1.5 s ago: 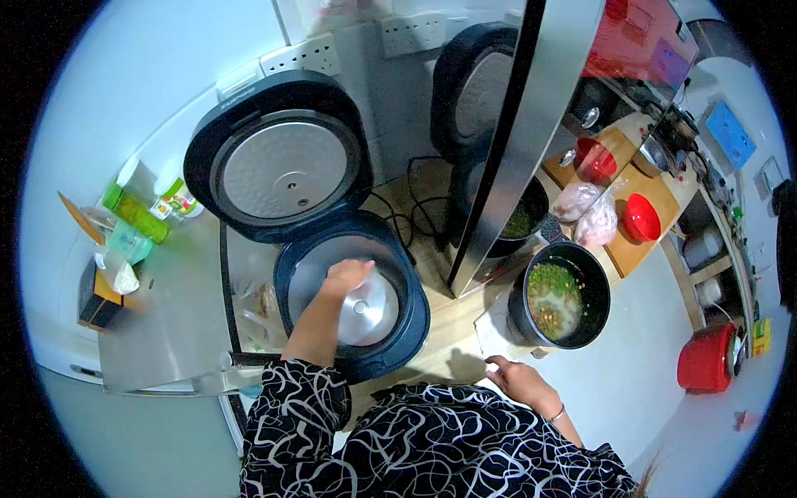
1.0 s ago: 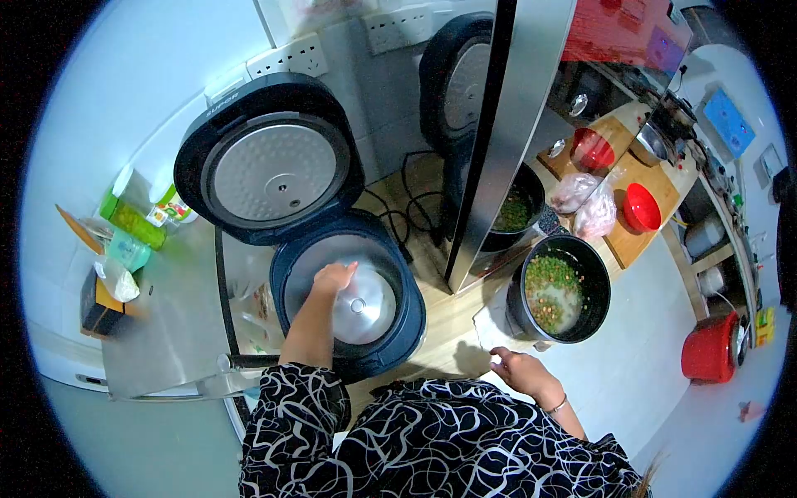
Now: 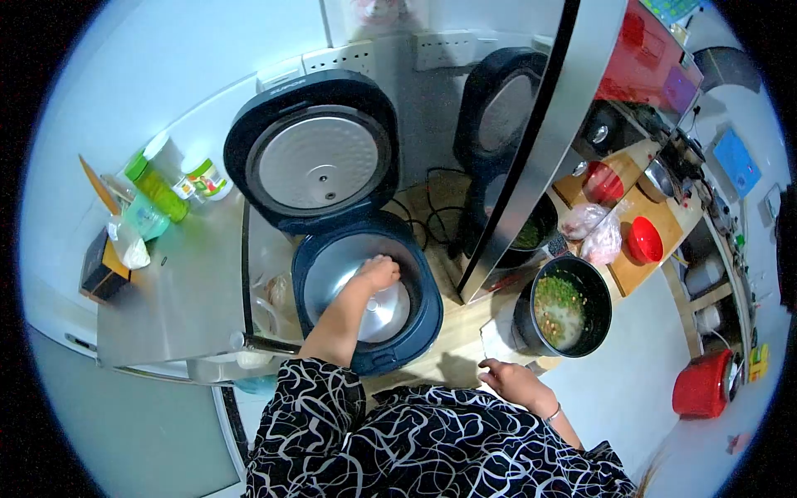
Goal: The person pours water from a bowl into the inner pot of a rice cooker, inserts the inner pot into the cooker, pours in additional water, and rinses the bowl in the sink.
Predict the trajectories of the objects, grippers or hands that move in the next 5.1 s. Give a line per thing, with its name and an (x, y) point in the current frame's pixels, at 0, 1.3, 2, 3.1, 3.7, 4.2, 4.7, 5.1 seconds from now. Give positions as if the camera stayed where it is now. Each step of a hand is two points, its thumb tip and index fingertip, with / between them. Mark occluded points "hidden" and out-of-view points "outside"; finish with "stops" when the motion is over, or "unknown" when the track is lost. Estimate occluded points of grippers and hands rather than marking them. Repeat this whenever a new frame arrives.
black inner pot: (565, 308) (570, 313) (558, 360) (349, 275) (357, 274) (362, 284) stops
left hand: (396, 275)/(395, 272) (539, 311)/(531, 320) (511, 368)/(494, 386) (279, 294)/(282, 317) (296, 289)/(296, 309) (310, 302)/(307, 310) stops
right hand: (482, 377)/(485, 368) (601, 311)/(604, 309) (616, 346)/(617, 333) (417, 233)/(426, 212) (417, 238)/(421, 221) (413, 258)/(420, 240) (412, 264)/(420, 245) (417, 263)/(422, 245)

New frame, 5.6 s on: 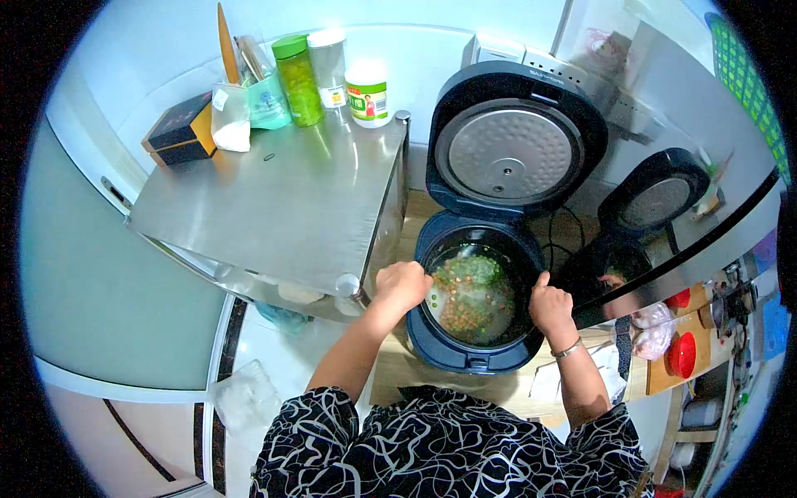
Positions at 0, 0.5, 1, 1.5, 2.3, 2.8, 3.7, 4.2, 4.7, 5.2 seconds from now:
hinged rice cooker lid: (517, 143) (517, 143) (517, 143) (517, 143) (512, 149) (513, 158) (503, 257) (515, 186) (520, 180) (522, 187)
left hand: (428, 279)/(412, 282) (428, 279)/(415, 283) (427, 274)/(413, 283) (425, 277)/(412, 292) (425, 277)/(413, 291) (423, 276)/(412, 290) (432, 267)/(440, 240) (385, 210)/(386, 172) (412, 223)/(404, 189) (424, 249)/(421, 217)
right hand: (541, 293)/(548, 273) (541, 295)/(547, 273) (539, 310)/(552, 304) (525, 361)/(539, 340) (589, 159)/(610, 126) (585, 128)/(604, 130) (557, 326)/(596, 288) (589, 214)/(611, 174) (617, 194)/(619, 162) (618, 210)/(622, 175)

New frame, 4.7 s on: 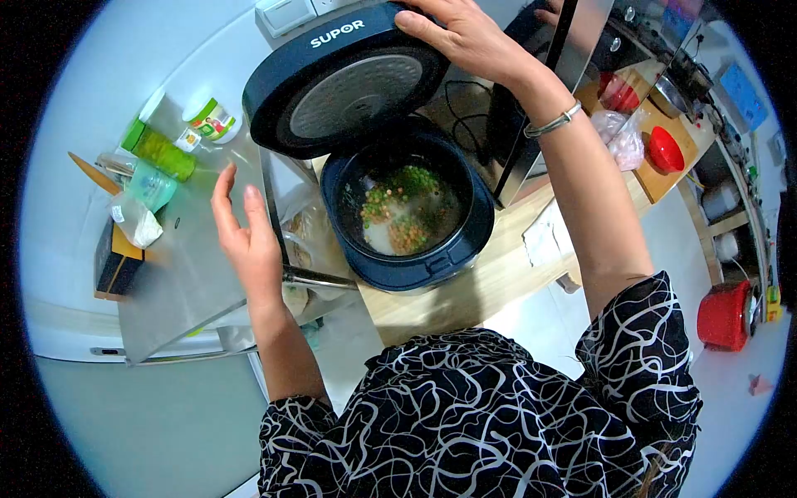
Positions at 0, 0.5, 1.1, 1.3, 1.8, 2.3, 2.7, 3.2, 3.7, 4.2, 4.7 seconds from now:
red plastic bowl: (664, 151) (664, 151) (664, 151) (664, 151) (664, 151) (664, 151) (666, 153) (620, 203) (623, 234) (534, 255) (488, 188)
hinged rice cooker lid: (347, 82) (348, 86) (338, 74) stops
left hand: (249, 187)/(232, 167) (277, 199)/(259, 176) (294, 246)/(283, 224) (307, 245)/(305, 226) (490, 293)/(495, 290) (590, 251)/(583, 248) (577, 244)/(572, 222) (574, 243)/(569, 219) (585, 267)/(570, 248) (497, 307)/(500, 278) (424, 260)/(422, 241)
right hand: (406, 18)/outside (415, 28)/(407, 0) outside outside (634, 221)/(620, 211) (685, 181)/(676, 186) (670, 166)/(662, 167) (645, 214)/(638, 218) (657, 245)/(647, 245) (603, 259)/(579, 237) (561, 175)/(534, 159)

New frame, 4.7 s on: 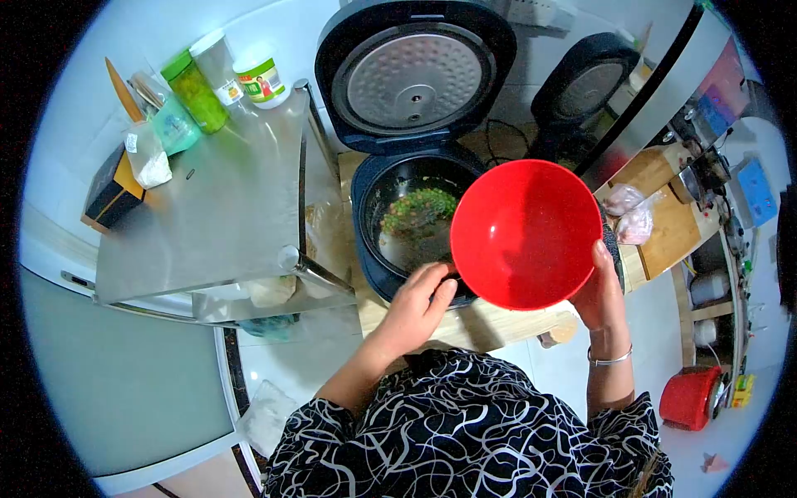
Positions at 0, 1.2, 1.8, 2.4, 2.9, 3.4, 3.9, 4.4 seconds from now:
red plastic bowl: (526, 234) (502, 187) (479, 192) (433, 202) (437, 204) (433, 209) (436, 213) (449, 213)
left hand: (452, 286)/(451, 267) (394, 215)/(394, 214) (378, 208)/(384, 207) (362, 218)/(375, 214) (373, 213)/(380, 211) (380, 210)/(388, 207) (393, 204)/(398, 197) (425, 203)/(427, 203)
right hand: (600, 240)/(573, 219) (547, 187)/(547, 174) (515, 187)/(521, 173) (439, 194)/(465, 179) (446, 194)/(470, 183) (455, 186)/(466, 193) (481, 194)/(469, 201) (497, 196)/(481, 203)

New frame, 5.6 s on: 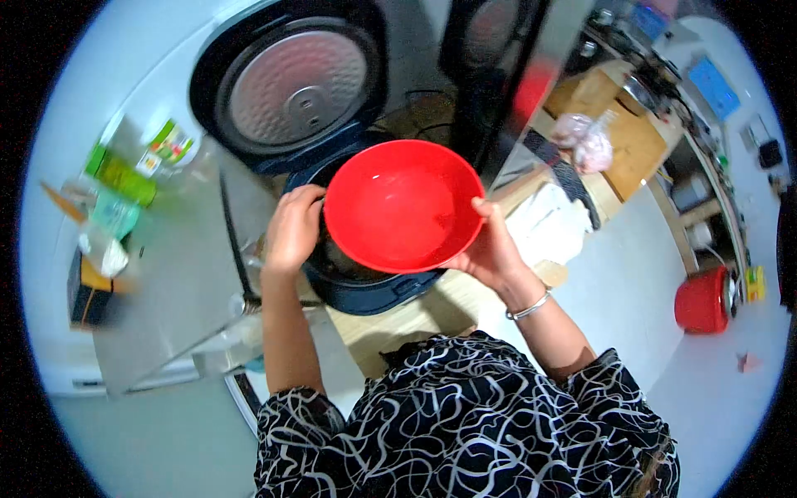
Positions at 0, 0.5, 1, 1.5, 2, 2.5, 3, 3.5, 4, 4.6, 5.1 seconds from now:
red plastic bowl: (405, 205) (551, 230) (594, 230) (578, 222) (577, 223) (577, 224) (602, 228) (669, 255) (713, 275) (740, 261) (748, 247)
left hand: (315, 201)/(321, 192) (452, 234)/(469, 219) (524, 247)/(527, 239) (530, 243)/(526, 237) (528, 243)/(525, 240) (532, 247)/(530, 240) (515, 248)/(512, 247) (571, 235)/(562, 230) (676, 256)/(669, 248) (715, 231)/(712, 227) (729, 216)/(727, 213)
right hand: (479, 195)/(440, 201) (617, 252)/(583, 231) (623, 245)/(610, 237) (606, 231)/(594, 225) (606, 230)/(593, 227) (606, 231)/(592, 228) (629, 249)/(618, 239) (683, 278)/(674, 267) (720, 295)/(715, 288) (744, 275)/(739, 271) (752, 256)/(747, 254)

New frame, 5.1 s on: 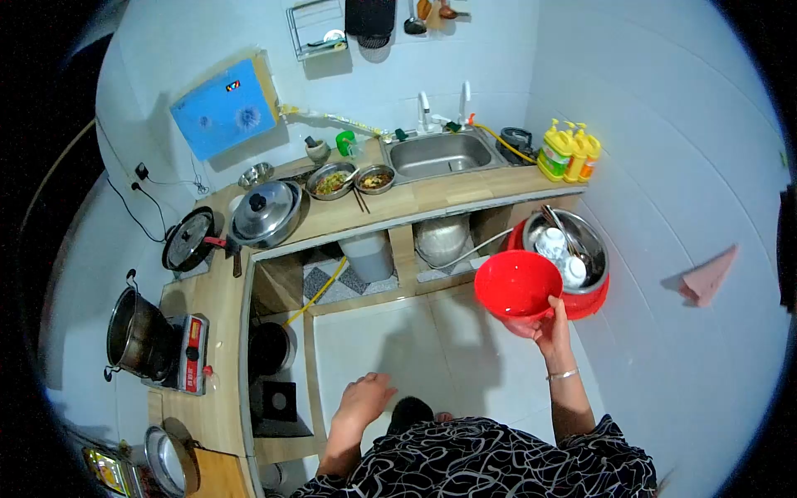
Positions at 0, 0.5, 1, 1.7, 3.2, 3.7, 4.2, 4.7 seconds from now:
red plastic bowl: (518, 286) (458, 166) (435, 147) (433, 142) outside hidden hidden hidden
left hand: (392, 390)/(386, 379) (368, 253)/(363, 249) (406, 201)/(401, 199) (417, 187)/(413, 186) outside outside unknown
right hand: (551, 297)/(535, 293) (475, 163)/(472, 169) (444, 137)/(451, 142) (428, 141)/(435, 133) (270, 484)/(268, 495) unknown

